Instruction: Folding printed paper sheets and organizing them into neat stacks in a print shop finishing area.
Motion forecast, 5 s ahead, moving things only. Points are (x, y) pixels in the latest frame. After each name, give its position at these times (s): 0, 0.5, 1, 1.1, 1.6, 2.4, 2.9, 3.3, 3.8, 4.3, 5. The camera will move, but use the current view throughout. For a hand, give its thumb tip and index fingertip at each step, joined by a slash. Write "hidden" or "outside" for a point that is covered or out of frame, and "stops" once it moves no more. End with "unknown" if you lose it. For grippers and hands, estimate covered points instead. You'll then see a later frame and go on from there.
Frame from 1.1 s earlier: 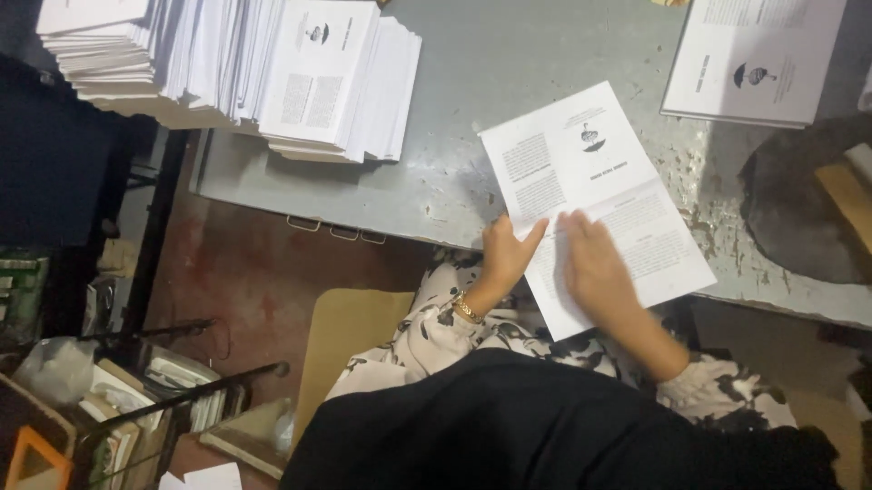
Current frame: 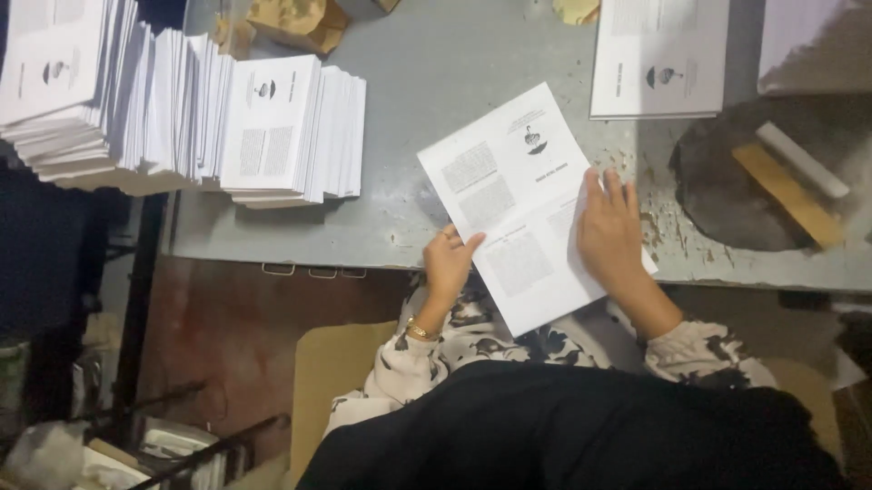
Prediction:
printed paper sheet with umbrella illustration: (534, 208) (382, 147) (534, 189) (538, 181) (501, 201) (473, 217) (480, 215) (484, 223) (478, 223) (505, 226) (529, 245)
left hand: (487, 234)/(465, 228) (369, 235)/(363, 243) (536, 233)/(531, 213) (541, 220)/(538, 183) (537, 248)/(522, 192) (455, 281)/(430, 263) (437, 218)/(427, 197) (445, 241)/(428, 219) (448, 231)/(440, 226) (461, 254)/(459, 257) (473, 274)/(464, 265)
right hand: (592, 208)/(590, 174) (547, 243)/(566, 174) (583, 200)/(608, 188) (586, 198)/(615, 181) (548, 246)/(529, 210) (516, 257)/(495, 243) (524, 255)/(499, 239) (532, 248)/(515, 232) (528, 267)/(498, 246) (575, 250)/(595, 215) (599, 256)/(614, 236)

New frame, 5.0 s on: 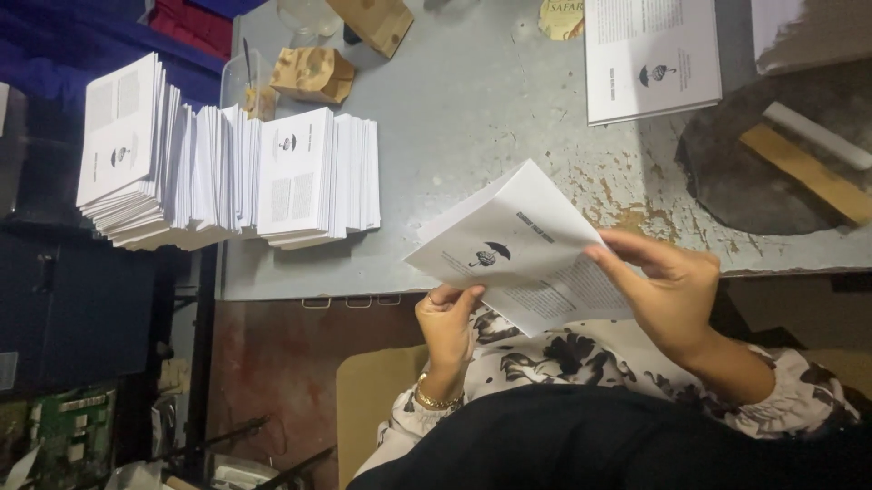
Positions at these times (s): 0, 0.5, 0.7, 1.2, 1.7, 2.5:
printed paper sheet with umbrella illustration: (527, 252) (523, 261) (520, 262) stops
right hand: (589, 253)/(600, 233) (605, 260)/(614, 244) (609, 261)/(620, 251) (608, 264)/(616, 251) (606, 266)/(612, 254) (603, 264)/(609, 250)

